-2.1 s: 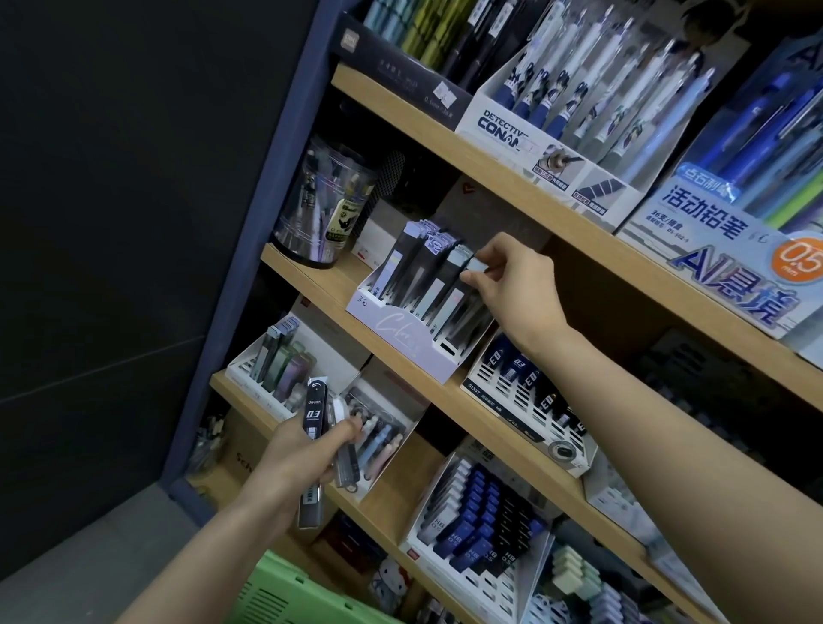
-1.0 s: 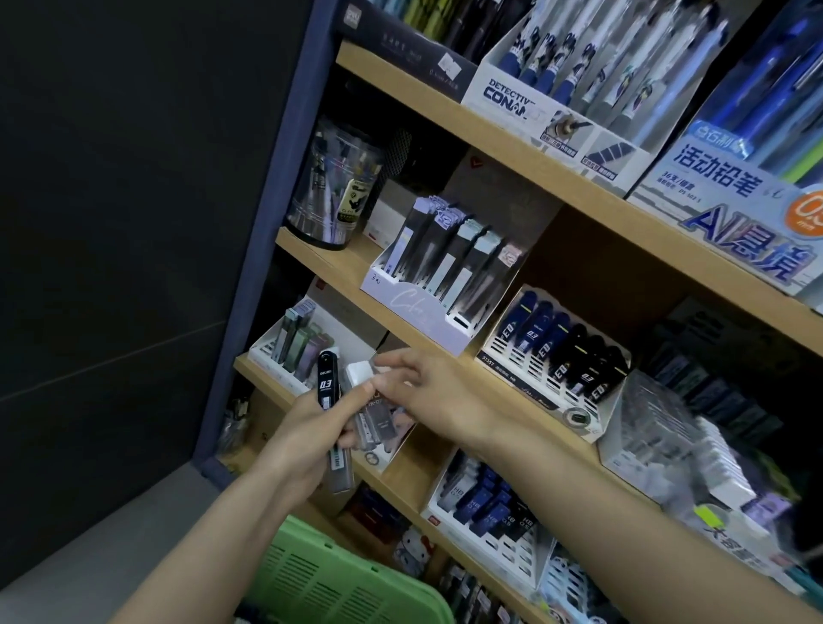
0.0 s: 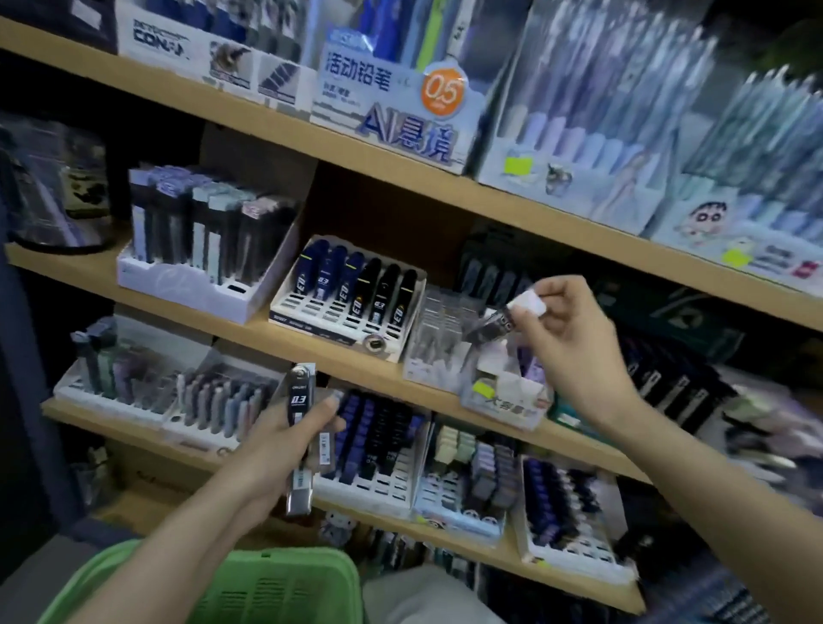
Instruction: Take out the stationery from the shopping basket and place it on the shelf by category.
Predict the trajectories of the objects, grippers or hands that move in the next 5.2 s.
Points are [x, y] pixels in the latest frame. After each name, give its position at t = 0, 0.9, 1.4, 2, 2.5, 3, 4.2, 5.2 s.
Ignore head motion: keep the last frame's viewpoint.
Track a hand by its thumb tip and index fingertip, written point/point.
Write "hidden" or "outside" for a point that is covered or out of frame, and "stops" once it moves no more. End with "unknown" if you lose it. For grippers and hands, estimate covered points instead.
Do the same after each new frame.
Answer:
clear lead case with white cap: [504, 319] [512, 340] hidden hidden hidden hidden hidden hidden
small transparent lead case: [324, 440] [420, 407] [424, 397] [484, 321] [470, 330] [473, 322] [451, 342] hidden
black 0.3 lead case: [298, 405] [398, 374] [397, 372] [368, 379] [370, 388] [377, 393] [410, 342] [304, 304]
long lead case with pale blue cap: [300, 479] [396, 439] [403, 443] [365, 457] [360, 453] [366, 454] [387, 416] [188, 407]
left hand: [337, 394]/[345, 400] [434, 366]/[443, 390] [439, 360]/[446, 381] [404, 365]/[407, 393] [379, 376]/[393, 390] [387, 380]/[397, 394] [425, 336]/[420, 359] [206, 364]/[221, 369]
right hand: [512, 302]/[528, 295] [508, 328]/[509, 322] [453, 332]/[453, 304] [495, 297]/[505, 285] [477, 296]/[476, 285] [475, 304]/[480, 290] [448, 323]/[448, 313] [309, 278]/[301, 280]

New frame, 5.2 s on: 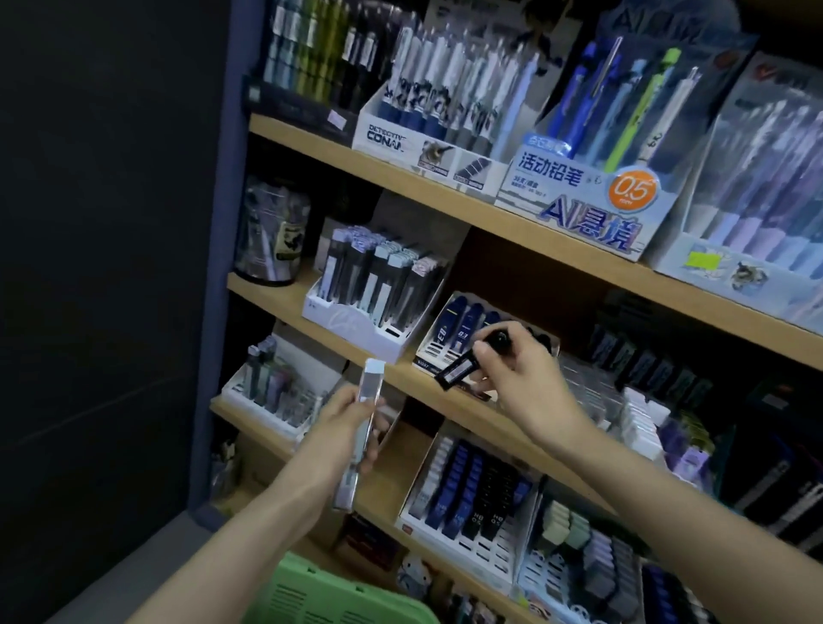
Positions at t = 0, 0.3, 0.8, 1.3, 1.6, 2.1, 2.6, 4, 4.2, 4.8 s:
black 0.3 lead case: [471, 360] [509, 344] [499, 353] [496, 356] [498, 349] hidden hidden hidden hidden hidden
long lead case with pale blue cap: [359, 434] [371, 399] [401, 384] [411, 392] [421, 400] [443, 361] [435, 288] [362, 268] [370, 271] [368, 277]
left hand: [377, 398]/[388, 405] [379, 375]/[396, 375] [408, 367]/[423, 363] [419, 377]/[435, 375] [426, 388]/[445, 385] [413, 393]/[415, 407] [387, 322]/[394, 309] [339, 325]/[350, 297] stops
right hand: [478, 338]/[470, 339] [515, 321]/[516, 319] [500, 337]/[499, 331] [497, 344]/[498, 333] [492, 332]/[495, 311] [466, 330]/[467, 328] [435, 278]/[439, 283] [353, 234]/[364, 217] [363, 240]/[374, 228] [361, 259]/[366, 234]

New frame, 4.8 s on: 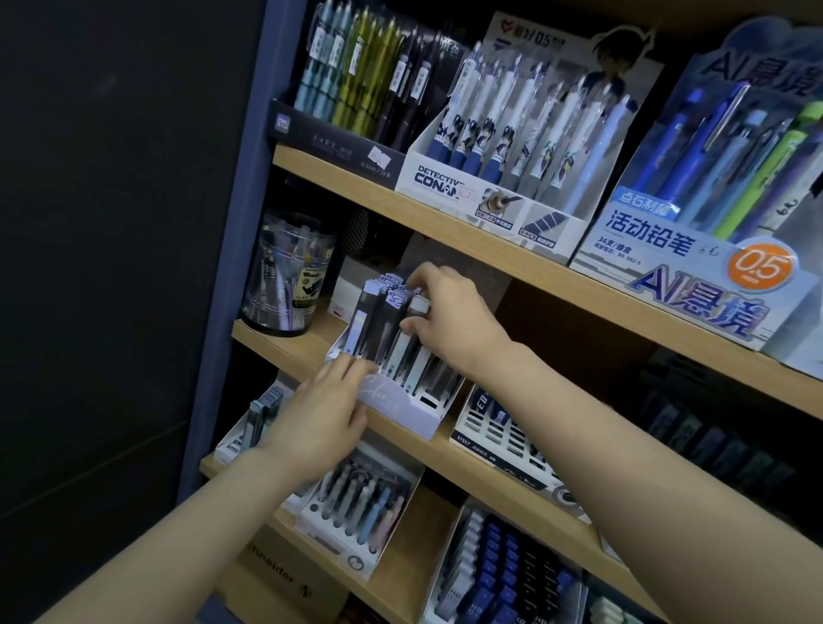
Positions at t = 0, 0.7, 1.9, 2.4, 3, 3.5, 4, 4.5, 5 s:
left hand: [369, 391]/[381, 357] [370, 392]/[382, 357] outside unknown
right hand: [399, 317]/[405, 287] [412, 308]/[412, 292] outside outside outside outside outside outside outside

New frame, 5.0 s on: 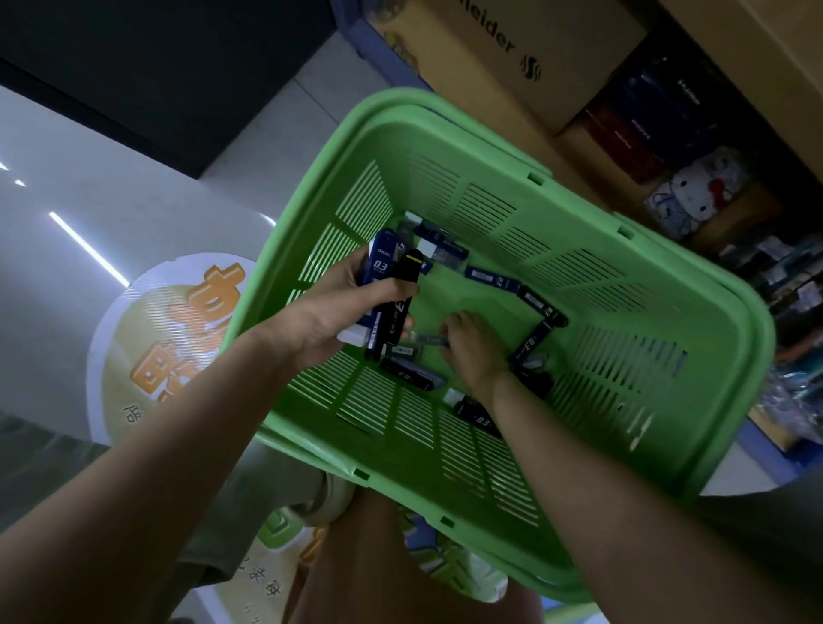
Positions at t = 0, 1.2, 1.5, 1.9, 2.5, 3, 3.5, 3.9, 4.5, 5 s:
black 0.3 lead case: [379, 332] outside hidden hidden hidden hidden hidden hidden hidden hidden
black 0.3 lead case with yellow stripe: [403, 296] [799, 392] hidden hidden hidden hidden hidden hidden hidden hidden
blue 0.3 lead case: [378, 268] [636, 264] outside hidden hidden hidden hidden hidden hidden hidden
clear lead case with white cap: [354, 331] [710, 520] hidden hidden hidden hidden hidden hidden hidden hidden
left hand: [415, 290]/[413, 263] outside unknown
right hand: [442, 339]/[445, 329] outside unknown

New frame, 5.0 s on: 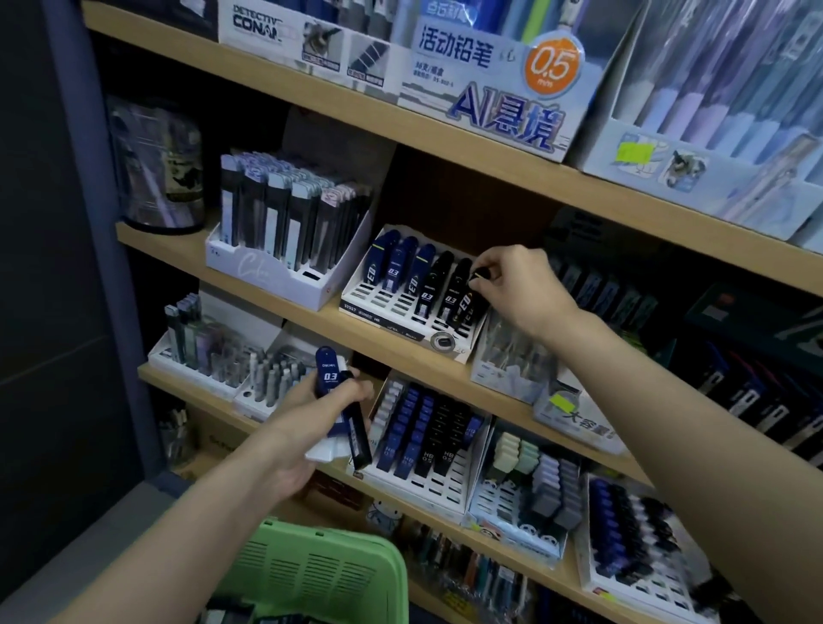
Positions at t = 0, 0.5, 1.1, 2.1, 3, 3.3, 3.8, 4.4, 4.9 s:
black 0.3 lead case: [356, 434] [369, 415] [373, 414] [454, 284] [450, 298] stops
blue 0.3 lead case: [329, 380] [344, 364] [360, 366] [329, 374] [344, 374] [347, 372] [365, 383] [415, 280] [414, 270]
clear lead case with white cap: hidden hidden [344, 360] [314, 364] [329, 362] [332, 360] [353, 368] [344, 383] [321, 382]
clear lead case with white cap: [331, 444] [345, 426] [346, 428] [328, 429] [336, 431] [340, 428] [341, 439] [328, 437] [305, 432]
left hand: [386, 384]/[374, 372] [388, 371]/[380, 367] [398, 366]/[387, 369] [363, 361]/[358, 364] [377, 361]/[368, 365] [383, 360]/[374, 365] [402, 378]/[391, 377] [368, 357]/[375, 368] [346, 355]/[352, 361]
right hand: [471, 275]/[472, 262] [471, 289]/[469, 276] [440, 292]/[446, 267] [453, 269]/[464, 240] [447, 274]/[443, 261] [441, 288]/[448, 277] [393, 305]/[397, 307] [424, 254]/[431, 242] [412, 249]/[418, 244]

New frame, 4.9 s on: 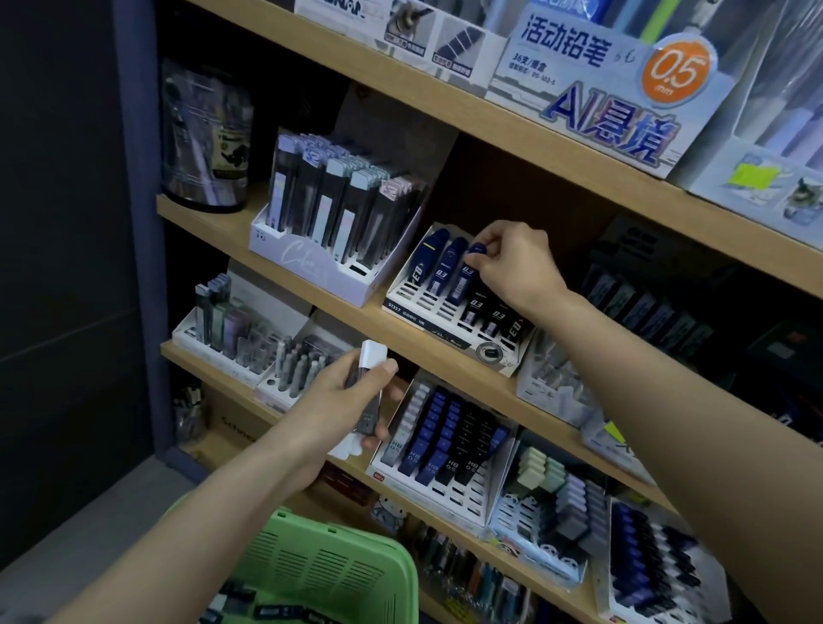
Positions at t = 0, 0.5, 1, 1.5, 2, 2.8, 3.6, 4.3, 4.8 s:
clear lead case with white cap: [369, 386] [377, 380] [380, 378] [399, 393] [548, 339] [666, 365] [645, 377] [702, 390] [702, 390]
clear lead case with white cap: [350, 437] [357, 433] [360, 429] [365, 442] [408, 430] [506, 458] [520, 464] [545, 447] [607, 417]
clear lead case with white cap: hidden hidden hidden hidden hidden hidden hidden [518, 446] [481, 457]
left hand: [398, 360]/[401, 366] [403, 357]/[407, 362] [407, 356]/[410, 361] [432, 387]/[422, 383] [445, 393]/[439, 412] [533, 425]/[535, 448] [551, 431]/[545, 440] [537, 400]/[556, 400] [498, 416]/[509, 427]
right hand: [465, 252]/[472, 247] [465, 249]/[463, 237] [462, 258]/[462, 254] [391, 373]/[396, 362] [560, 313]/[566, 309] [672, 343]/[670, 333] [651, 356]/[648, 345] [569, 420]/[560, 408] [618, 417]/[610, 406]

